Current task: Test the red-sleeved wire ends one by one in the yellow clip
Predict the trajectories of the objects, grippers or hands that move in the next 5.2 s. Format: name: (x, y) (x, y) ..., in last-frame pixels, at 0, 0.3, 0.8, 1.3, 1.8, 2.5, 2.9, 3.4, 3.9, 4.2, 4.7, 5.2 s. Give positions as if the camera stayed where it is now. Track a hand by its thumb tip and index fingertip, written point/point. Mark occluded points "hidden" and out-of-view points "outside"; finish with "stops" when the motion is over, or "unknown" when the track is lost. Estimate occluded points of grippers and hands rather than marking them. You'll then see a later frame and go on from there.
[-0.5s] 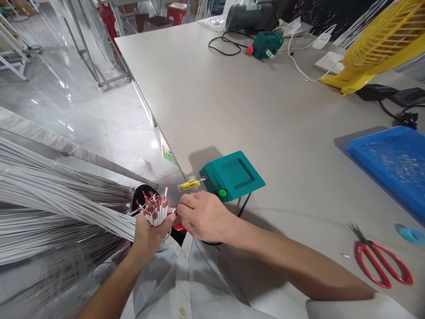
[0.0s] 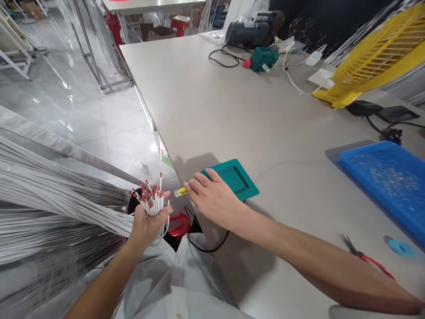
bundle of white wires with red-sleeved ends: (153, 204) (156, 200) (158, 198) (161, 196) (162, 197) (163, 199) (158, 201) (157, 213) (156, 212) (155, 207) (160, 197) (163, 197)
left hand: (171, 206)/(169, 194) (173, 204)/(170, 192) (177, 203)/(173, 192) (179, 203)/(174, 191) (179, 204)/(175, 195) (177, 203)/(174, 194) (175, 205)/(170, 193) (173, 213)/(173, 203) (174, 214)/(173, 204) (173, 208)/(170, 196) (178, 203)/(174, 190) (180, 204)/(176, 192)
right hand: (192, 191)/(187, 184) (192, 188)/(189, 186) (193, 188)/(193, 190) (195, 187)/(193, 191) (193, 188)/(192, 188) (192, 197)/(183, 177) (186, 203)/(180, 180) (177, 204)/(182, 205) (176, 207)/(179, 210) (189, 192)/(189, 188) (194, 187)/(195, 192) (192, 193)/(190, 184)

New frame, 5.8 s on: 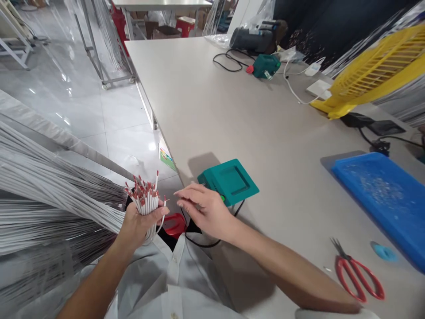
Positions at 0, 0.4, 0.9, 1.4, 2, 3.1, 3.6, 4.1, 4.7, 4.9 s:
bundle of white wires with red-sleeved ends: (146, 202) (150, 211) (142, 205) (154, 211) (151, 211) (145, 208) stops
left hand: (167, 208)/(162, 205) (171, 224)/(166, 221) (162, 210)/(157, 207) (172, 218)/(170, 215) (168, 212)/(165, 216) (165, 210)/(165, 215) (164, 218)/(161, 217) (165, 210)/(164, 210) stops
right hand: (181, 200)/(174, 195) (170, 218)/(169, 215) (171, 211)/(164, 205) (164, 210)/(163, 209) (169, 209)/(167, 211) (185, 204)/(176, 201) (168, 216)/(168, 218) (168, 203)/(165, 206) (172, 207)/(172, 218) (177, 200)/(173, 208)

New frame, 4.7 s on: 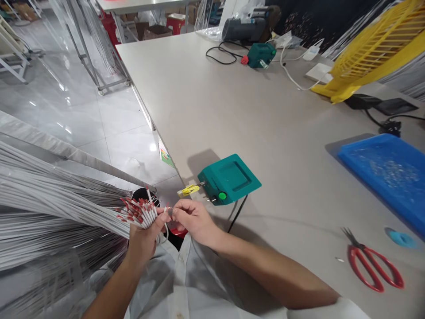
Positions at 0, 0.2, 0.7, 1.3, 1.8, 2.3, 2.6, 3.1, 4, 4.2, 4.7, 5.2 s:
bundle of white wires with red-sleeved ends: (144, 215) (143, 214) (147, 215) (148, 216) (150, 210) (161, 199) (165, 197) (166, 199) (160, 206) (156, 208) (152, 203) (156, 201)
left hand: (165, 212)/(164, 211) (165, 211)/(164, 210) (166, 213)/(167, 212) (169, 215)/(168, 213) (169, 211)/(167, 207) (179, 202)/(175, 189) (182, 202)/(176, 189) (182, 202)/(177, 192) (178, 208)/(175, 214) (176, 211)/(174, 214) (170, 205)/(166, 193) (175, 205)/(171, 191)
right hand: (173, 209)/(174, 220) (177, 202)/(174, 210) (170, 210)/(168, 211) (172, 209)/(169, 215) (190, 200)/(188, 198) (196, 189)/(194, 187) (198, 186)/(198, 188) (196, 191)/(194, 184) (176, 206)/(179, 206) (174, 205)/(176, 207) (203, 182)/(197, 182) (192, 193)/(188, 185)

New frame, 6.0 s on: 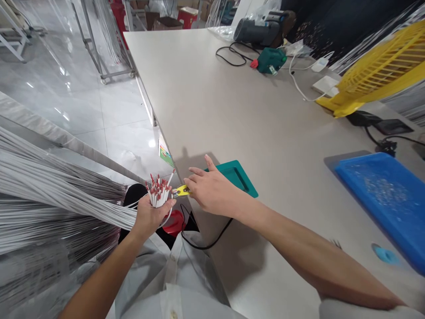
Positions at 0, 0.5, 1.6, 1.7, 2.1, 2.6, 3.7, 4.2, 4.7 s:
bundle of white wires with red-sleeved ends: (159, 196) (154, 197) (140, 206) (147, 209) (138, 206) (141, 209) (142, 215) (131, 211) (140, 211)
left hand: (175, 200)/(171, 189) (171, 202)/(167, 189) (160, 211)/(157, 204) (166, 214)/(162, 206) (160, 209)/(156, 212) (163, 208)/(164, 208) (164, 218)/(160, 220) (155, 214)/(154, 217) (164, 213)/(162, 213)
right hand: (192, 192)/(189, 186) (187, 202)/(178, 176) (168, 214)/(165, 221) (164, 210)/(161, 212) (169, 205)/(171, 213) (172, 211)/(162, 212) (169, 216)/(163, 212) (158, 210)/(157, 215) (166, 211)/(167, 213)

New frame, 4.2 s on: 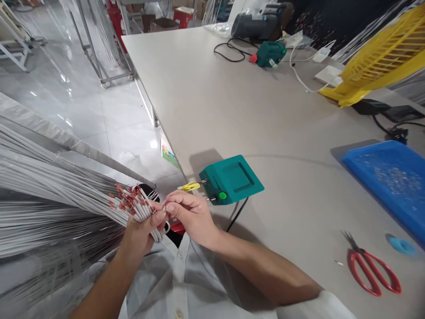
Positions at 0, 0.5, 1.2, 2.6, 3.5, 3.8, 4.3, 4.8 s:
bundle of white wires with red-sleeved ends: (139, 208) (148, 208) (148, 207) (159, 192) (163, 195) (157, 196) (149, 204) (150, 207)
left hand: (163, 210)/(162, 214) (172, 210)/(170, 210) (172, 207)/(168, 207) (178, 194)/(174, 182) (182, 196)/(176, 185) (177, 197)/(170, 186) (173, 210)/(170, 210) (171, 211)/(168, 211)
right hand: (167, 205)/(165, 211) (173, 207)/(175, 209) (176, 198)/(174, 208) (196, 185)/(196, 184) (193, 195)/(192, 179) (189, 199)/(189, 176) (176, 209)/(171, 202) (179, 209)/(176, 212)

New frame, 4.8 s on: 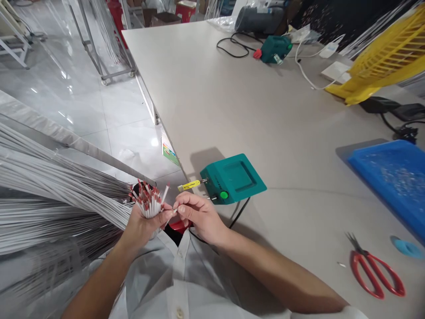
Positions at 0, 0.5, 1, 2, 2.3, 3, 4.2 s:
bundle of white wires with red-sleeved ends: (149, 206) (158, 203) (149, 202) (153, 200) (153, 204) (149, 206) hidden
left hand: (170, 210)/(167, 210) (179, 211)/(170, 188) (171, 201)/(171, 199) (171, 203)/(169, 212) (174, 205)/(172, 210) (172, 209)/(172, 212) unknown
right hand: (179, 208)/(175, 211) (173, 205)/(169, 207) (177, 201)/(178, 207) (187, 213)/(180, 213) (187, 202)/(179, 199) (175, 204)/(176, 210) (193, 205)/(187, 208)

